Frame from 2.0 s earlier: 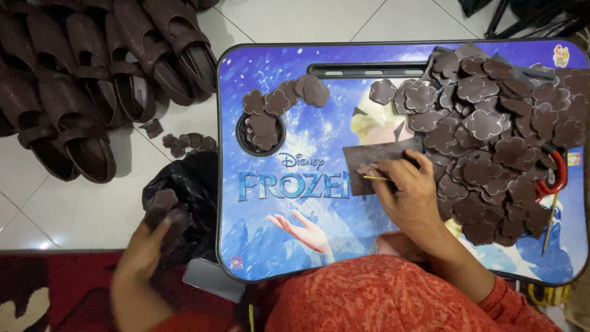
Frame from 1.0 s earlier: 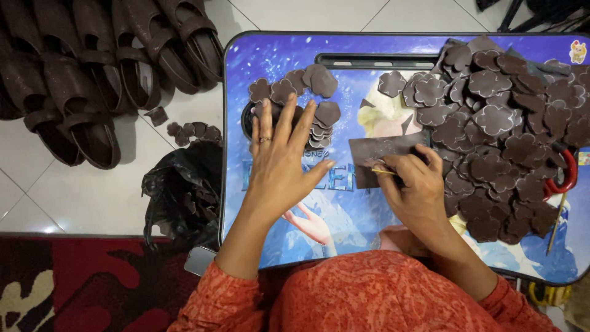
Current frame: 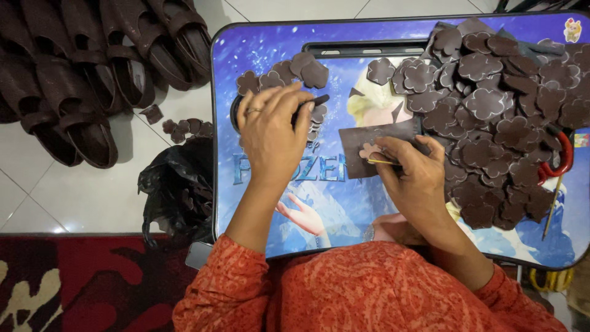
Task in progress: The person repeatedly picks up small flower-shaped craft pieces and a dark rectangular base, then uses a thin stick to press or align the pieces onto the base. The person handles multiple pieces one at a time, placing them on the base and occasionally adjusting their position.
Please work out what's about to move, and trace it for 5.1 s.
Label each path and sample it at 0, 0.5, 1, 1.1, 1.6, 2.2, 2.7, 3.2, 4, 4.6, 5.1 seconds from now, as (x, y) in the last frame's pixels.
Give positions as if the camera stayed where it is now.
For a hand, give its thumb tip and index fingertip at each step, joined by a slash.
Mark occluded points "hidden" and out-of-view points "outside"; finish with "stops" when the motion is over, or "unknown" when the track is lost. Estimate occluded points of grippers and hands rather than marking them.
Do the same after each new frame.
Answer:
small pink flower template: (370, 152) (387, 148) (405, 144) (394, 146) (357, 138) (353, 138) (356, 136) (356, 136) (355, 138) (355, 140) (356, 144)
thin yellow marking stick: (381, 162) (409, 160) (437, 146) (425, 145) (375, 127) (362, 129) (394, 122) (373, 143) (375, 142) (375, 144) (376, 148)
brown flower cutout: (316, 101) (382, 150) (367, 144) (367, 143) (351, 139) (353, 139) (353, 139) (353, 139) (353, 139) (353, 139) hidden
left hand: (311, 108)/(309, 99) (363, 166)/(377, 165) (360, 155)/(356, 127) (359, 161)/(355, 130) (349, 154)/(343, 135) (346, 150)/(340, 133) (350, 150)/(344, 133) (352, 150)/(346, 133) (341, 147)/(344, 131) (344, 147)/(345, 133) (346, 157)/(358, 140)
right hand: (378, 159)/(380, 142) (405, 163)/(410, 150) (415, 147)/(425, 134) (405, 148)/(415, 136) (365, 138)/(370, 126) (360, 133)/(360, 125) (383, 126)/(388, 120) (365, 151)/(369, 131) (364, 155)/(369, 133) stops

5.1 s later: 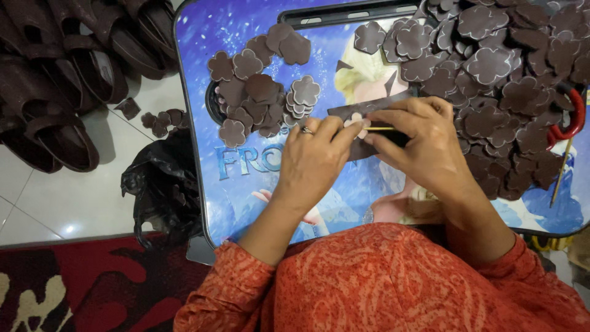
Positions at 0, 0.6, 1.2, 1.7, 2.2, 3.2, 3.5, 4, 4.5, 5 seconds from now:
small pink flower template: (358, 125) (344, 128) (339, 127) (337, 126) (337, 125) (337, 123) (338, 123) (340, 122) (340, 123) (345, 125)
thin yellow marking stick: (381, 128) (382, 135) (361, 138) (357, 139) (358, 134) (361, 120) (370, 116) (378, 120) (386, 120) (385, 126)
left hand: (347, 141)/(360, 122) (337, 162)/(342, 137) (333, 165)/(335, 141) (333, 167)/(333, 139) (333, 166)/(334, 136) (333, 161)/(335, 133) (332, 161)/(336, 129) (332, 160)/(337, 129) (331, 158)/(342, 120) (339, 138)/(346, 125)
right hand: (371, 140)/(374, 116) (360, 135)/(354, 132) (341, 135)/(340, 129) (338, 138)/(337, 131) (338, 135)/(337, 130) (345, 118)/(347, 115) (351, 112)/(353, 112) (362, 117)/(363, 116) (371, 117)/(372, 122) (366, 125)/(369, 125)

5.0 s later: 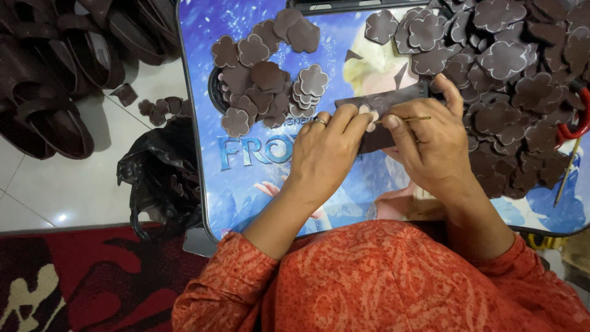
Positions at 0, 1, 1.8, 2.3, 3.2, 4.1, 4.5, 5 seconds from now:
thin yellow marking stick: (408, 119) (405, 126) (402, 134) (391, 137) (399, 135) (420, 122) (412, 123) (393, 131)
left hand: (359, 130)/(367, 117) (367, 129)/(369, 120) (357, 129)/(368, 121) (355, 130)/(367, 118) (354, 129)/(368, 119) (354, 140)/(370, 119) (355, 158)/(368, 120) (354, 161)/(360, 131)
right hand: (389, 117)/(392, 117) (387, 126)/(394, 131) (381, 133)/(384, 133) (368, 136)/(372, 134) (375, 133)/(379, 133) (401, 117)/(402, 127) (395, 120)/(398, 124) (371, 129)/(369, 130)

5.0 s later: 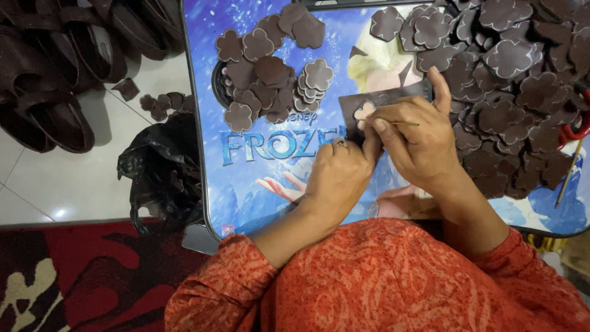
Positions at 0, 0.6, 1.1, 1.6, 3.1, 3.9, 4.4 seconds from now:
small pink flower template: (366, 115) (359, 114) (339, 104) (333, 111) hidden hidden hidden
thin yellow marking stick: (398, 123) (476, 99) (471, 88) (412, 126) (404, 114) (387, 140) (508, 167)
brown flower cutout: (365, 117) (365, 117) (365, 117) (365, 117) (365, 117) (364, 131) (419, 124)
left hand: (357, 154)/(364, 124) (371, 114)/(361, 102) (345, 99)/(340, 84) (349, 108)/(346, 87) (348, 108)/(343, 100) (338, 128)/(345, 118) (349, 153)/(357, 142)
right hand: (376, 121)/(374, 122) (458, 90)/(433, 98) (453, 83)/(431, 90) (387, 120)/(394, 113) (380, 105)/(383, 100) (364, 150)/(379, 122) (447, 143)/(449, 126)

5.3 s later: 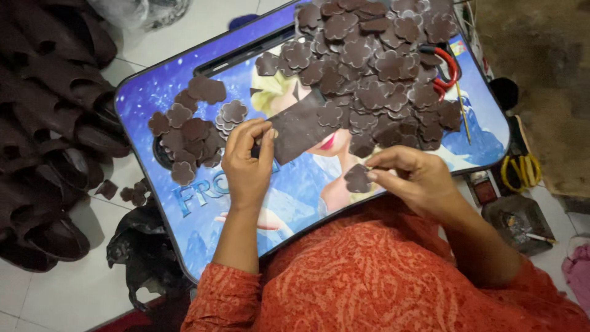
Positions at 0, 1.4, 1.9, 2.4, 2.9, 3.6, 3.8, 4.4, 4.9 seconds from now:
thin yellow marking stick: hidden (364, 209) (354, 217) (323, 192) (317, 188) (322, 188) stops
brown flower cutout: (359, 178) (330, 195) (314, 201) (277, 183) stops
left hand: (270, 132)/(267, 125) (320, 212)/(315, 197) (298, 218)/(292, 204) (258, 217)/(257, 209) (222, 225)/(214, 214) (255, 181)/(247, 164) (253, 178)/(243, 160) (247, 183)/(231, 161) (261, 175)/(245, 150)
right hand: (374, 177)/(370, 167) (349, 191)/(354, 188) (340, 201)/(343, 198) (307, 178)/(314, 174) (302, 172)/(306, 167) stops

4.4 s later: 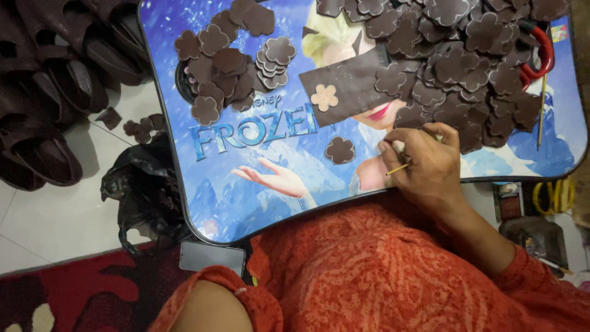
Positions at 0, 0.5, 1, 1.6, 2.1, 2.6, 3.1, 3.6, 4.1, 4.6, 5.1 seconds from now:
small pink flower template: (324, 97) (324, 97) (324, 97) (324, 97) (331, 86) (329, 89) (359, 70) (371, 75) (371, 74) (357, 83) (346, 93)
thin yellow marking stick: (397, 170) (400, 171) (358, 176) (339, 127) (323, 86) (325, 83) (359, 67) (393, 51) (399, 58) (378, 67) (368, 78)
brown flower cutout: (339, 150) (339, 150) (340, 151) (318, 110) (128, 96) (148, 83) stops
brown flower cutout: hidden hidden hidden (265, 34) (265, 34) (267, 28) (298, 54) (327, 78) (336, 72) (334, 81) (334, 82)
left hand: (352, 137)/(342, 104) (367, 132)/(356, 94) (325, 174)/(300, 129) (277, 118)/(279, 112) (76, 86)/(62, 76) (269, 33)/(248, 7) (261, 21)/(257, 16) (317, 90)/(310, 61) (330, 91)/(321, 54) (335, 101)/(317, 68) (326, 96)/(318, 70)
right hand: (381, 145)/(390, 139) (384, 147)/(392, 141) (344, 165)/(348, 146) (292, 119)/(302, 104) (305, 85)/(308, 59) (310, 86)/(312, 62) (352, 47)/(351, 36) (370, 58)/(370, 42) (369, 51)/(367, 38) (352, 60)/(355, 47) (343, 72)/(346, 65)

